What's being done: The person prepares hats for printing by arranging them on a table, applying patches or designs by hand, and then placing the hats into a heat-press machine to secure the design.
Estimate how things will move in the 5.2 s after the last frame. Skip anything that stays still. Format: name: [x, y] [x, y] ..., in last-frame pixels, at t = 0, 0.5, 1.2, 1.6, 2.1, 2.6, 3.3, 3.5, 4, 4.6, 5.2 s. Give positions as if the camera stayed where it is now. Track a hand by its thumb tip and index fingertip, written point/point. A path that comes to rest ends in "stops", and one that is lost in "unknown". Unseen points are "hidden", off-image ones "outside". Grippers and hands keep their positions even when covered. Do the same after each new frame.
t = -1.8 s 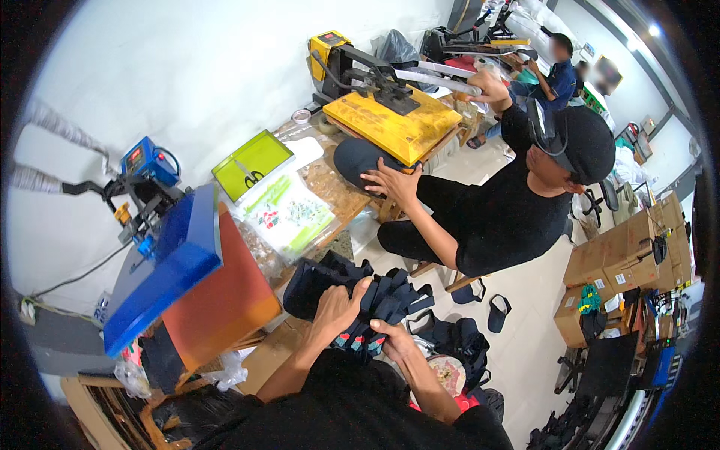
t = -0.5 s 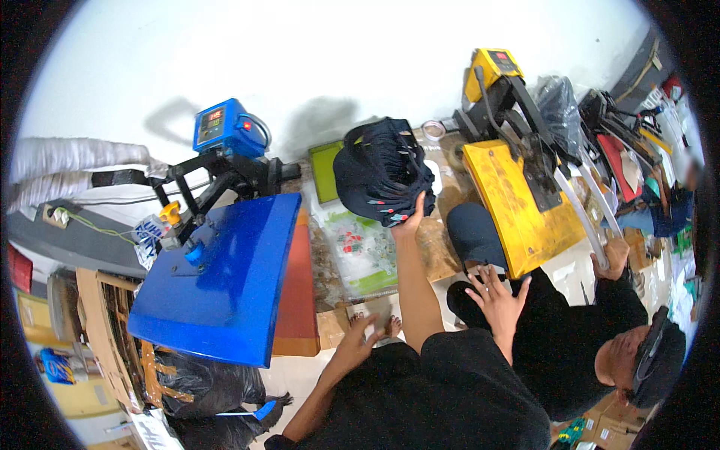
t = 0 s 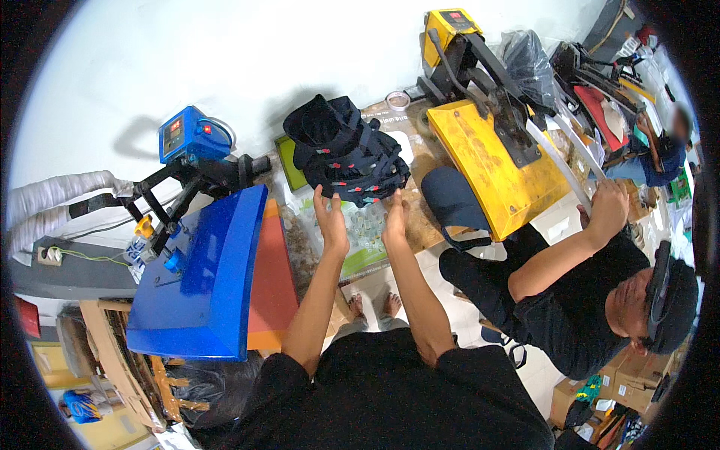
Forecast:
left hand: [336, 197]/[321, 189] [368, 304]/[369, 293] [380, 311]/[384, 306] [346, 442]/[382, 413] outside outside/[401, 444] [302, 387]/[304, 385] [316, 397]/[317, 394] [271, 392]/[273, 393] [258, 381]/[260, 377] [195, 350]/[190, 345]
right hand: [401, 191]/[398, 198] [406, 101]/[420, 104] [400, 323]/[407, 310] [420, 362]/[420, 363] [381, 393]/[386, 392] [378, 407]/[378, 406] [400, 379]/[404, 379] [391, 374]/[395, 374] [331, 394]/[338, 390] [328, 383]/[336, 379] [251, 375]/[254, 366]

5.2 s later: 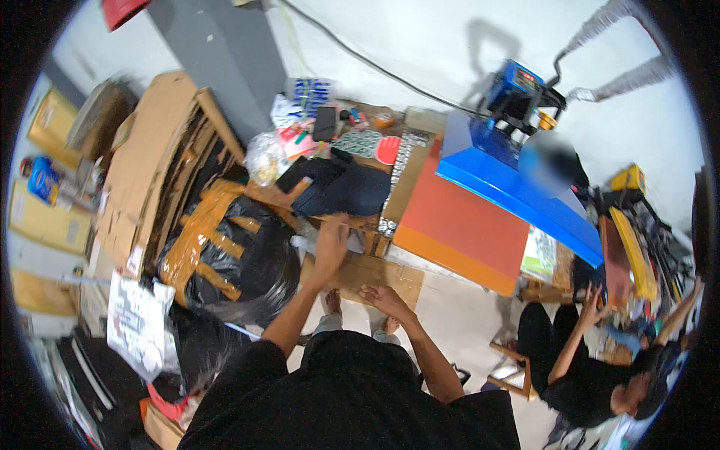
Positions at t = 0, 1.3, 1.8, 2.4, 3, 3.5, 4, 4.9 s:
navy visor: [351, 189] [348, 331] [391, 310] [388, 320] [387, 313] [366, 271] [362, 271] [382, 269]
left hand: [349, 229]/[345, 218] [335, 294]/[328, 285] [367, 315]/[366, 316] [352, 324]/[361, 325] [374, 304]/[384, 291] [372, 275]/[376, 253] [366, 274]/[375, 259] [371, 270]/[381, 264]
right hand: [365, 295]/[367, 289] [378, 298]/[367, 291] [384, 314]/[387, 307] [415, 327]/[401, 325] [398, 340]/[400, 326] [388, 316]/[388, 324] [376, 306]/[377, 313] [541, 328]/[543, 317]

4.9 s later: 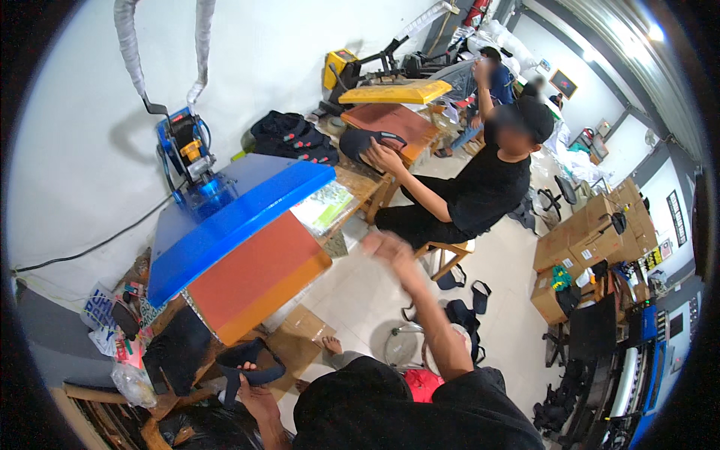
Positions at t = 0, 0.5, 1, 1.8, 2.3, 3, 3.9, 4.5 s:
navy visor: [245, 367] [253, 372] [291, 374] [301, 396] [261, 449] hidden hidden [237, 436]
clear plastic bag of visors: [459, 79] [480, 128] [482, 152] [427, 288] outside hidden outside outside
left hand: [244, 375]/[245, 363] [252, 377]/[256, 368] [288, 379]/[291, 371] [308, 385]/[314, 375] outside/[265, 441] unknown
right hand: [376, 254]/[370, 245] [465, 158]/[469, 163] [481, 153]/[502, 161] [360, 273]/[349, 247] [284, 425]/[263, 401] outside outside/[174, 441] [292, 389]/[288, 383]

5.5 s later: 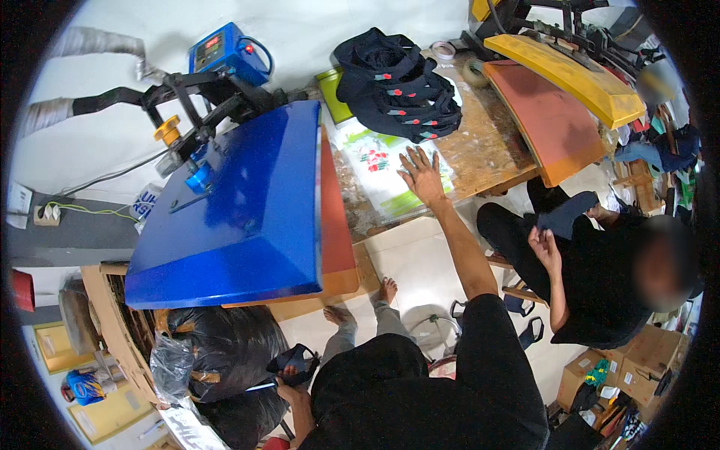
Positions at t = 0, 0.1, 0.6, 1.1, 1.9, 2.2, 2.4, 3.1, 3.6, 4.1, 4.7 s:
navy visor: [294, 365] [293, 360] [293, 355] [294, 360] [295, 361] [297, 358] [296, 347] [285, 308] [284, 316] stops
navy visor: [562, 214] [562, 214] [562, 214] [562, 214] [562, 214] [562, 214] [562, 214] [562, 214] [562, 214] [562, 214] [466, 216]
pile of small green-white transfer patches: [421, 169] [426, 169] [473, 158] stops
pile of red logo transfer patches: [375, 161] [375, 161] [375, 161] [372, 158] [379, 159] [392, 174] stops
left hand: [273, 377]/[279, 370] [273, 374]/[281, 367] [274, 368]/[280, 362] [277, 375]/[285, 369] [277, 376]/[285, 370] [279, 370]/[287, 363] [279, 355]/[286, 350] [277, 317]/[273, 322] [262, 312]/[273, 309] [267, 323]/[275, 317] [271, 327]/[276, 323]
right hand: [401, 174]/[403, 156] [407, 174]/[409, 157] [452, 160]/[454, 147] [348, 169]/[351, 142] [355, 170]/[357, 143] [369, 190]/[371, 164] [374, 186]/[380, 161] [561, 196]/[562, 182] [529, 229]/[535, 195] [496, 243]/[485, 237] [489, 213]/[486, 205]

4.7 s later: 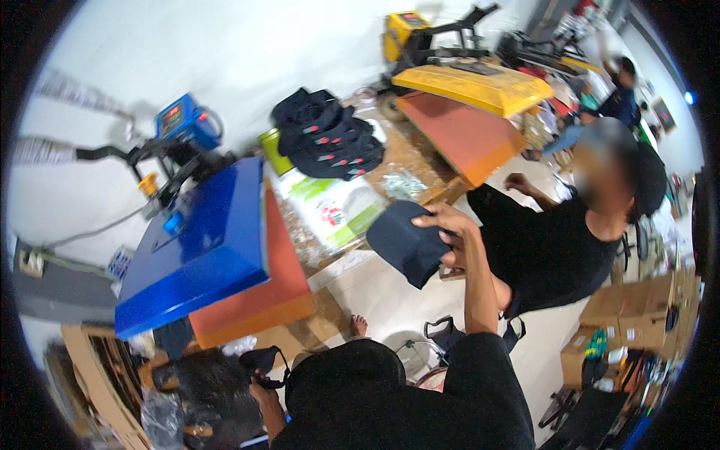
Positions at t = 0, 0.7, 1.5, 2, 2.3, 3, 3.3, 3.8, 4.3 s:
navy visor: [263, 365] [134, 365] [172, 313] stops
navy visor: [407, 240] [342, 374] [294, 391] [278, 347] [220, 383] [179, 394] [185, 375] [199, 335] [191, 337]
left hand: [251, 374]/[255, 370] [136, 377]/[143, 367] [233, 375]/[237, 364] [259, 379]/[261, 365] [222, 406]/[219, 395] [189, 397]/[186, 397] [192, 376]/[188, 364] [201, 323]/[203, 318] [206, 319]/[212, 317]
right hand: [415, 225]/[414, 221] [328, 368]/[337, 362] [303, 380]/[309, 377] [330, 313]/[310, 317] [293, 336]/[277, 341] [213, 390]/[222, 392] [214, 378]/[220, 378] [235, 339]/[240, 340] [213, 357]/[204, 338]

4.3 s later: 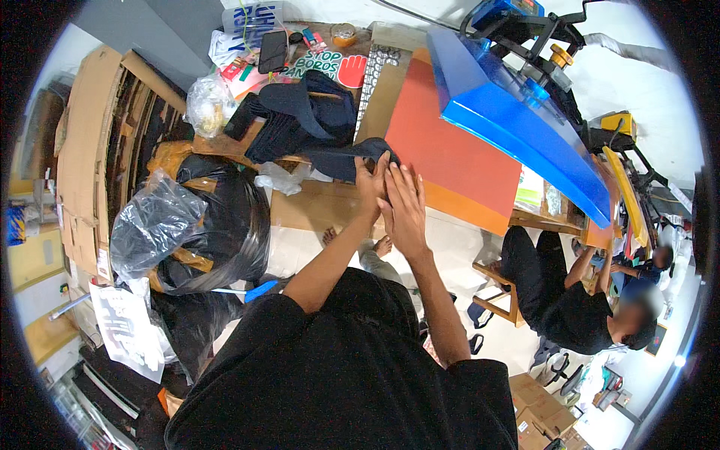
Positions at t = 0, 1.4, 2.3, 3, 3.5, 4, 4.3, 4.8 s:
navy visor: [353, 160] [378, 175] [381, 178] [384, 180] [390, 182] [392, 183] [395, 178] [390, 184]
red and green logo patch: hidden hidden hidden [494, 183] [390, 171] stops
red and green logo patch: hidden hidden hidden hidden [393, 168] [470, 172] [533, 172] hidden
left hand: [385, 154]/[380, 156] [405, 194]/[366, 150] [408, 199]/[349, 153] [412, 199]/[351, 157] [418, 199]/[364, 161] [417, 199]/[373, 161] [415, 199]/[370, 156] [414, 200]/[364, 159]
right hand: [382, 203]/[392, 176] [452, 200]/[461, 168] [520, 173]/[522, 172] [500, 182]/[495, 172] [391, 162]/[379, 151] [479, 163]/[483, 146] [534, 166]/[535, 165] [458, 190]/[451, 177]

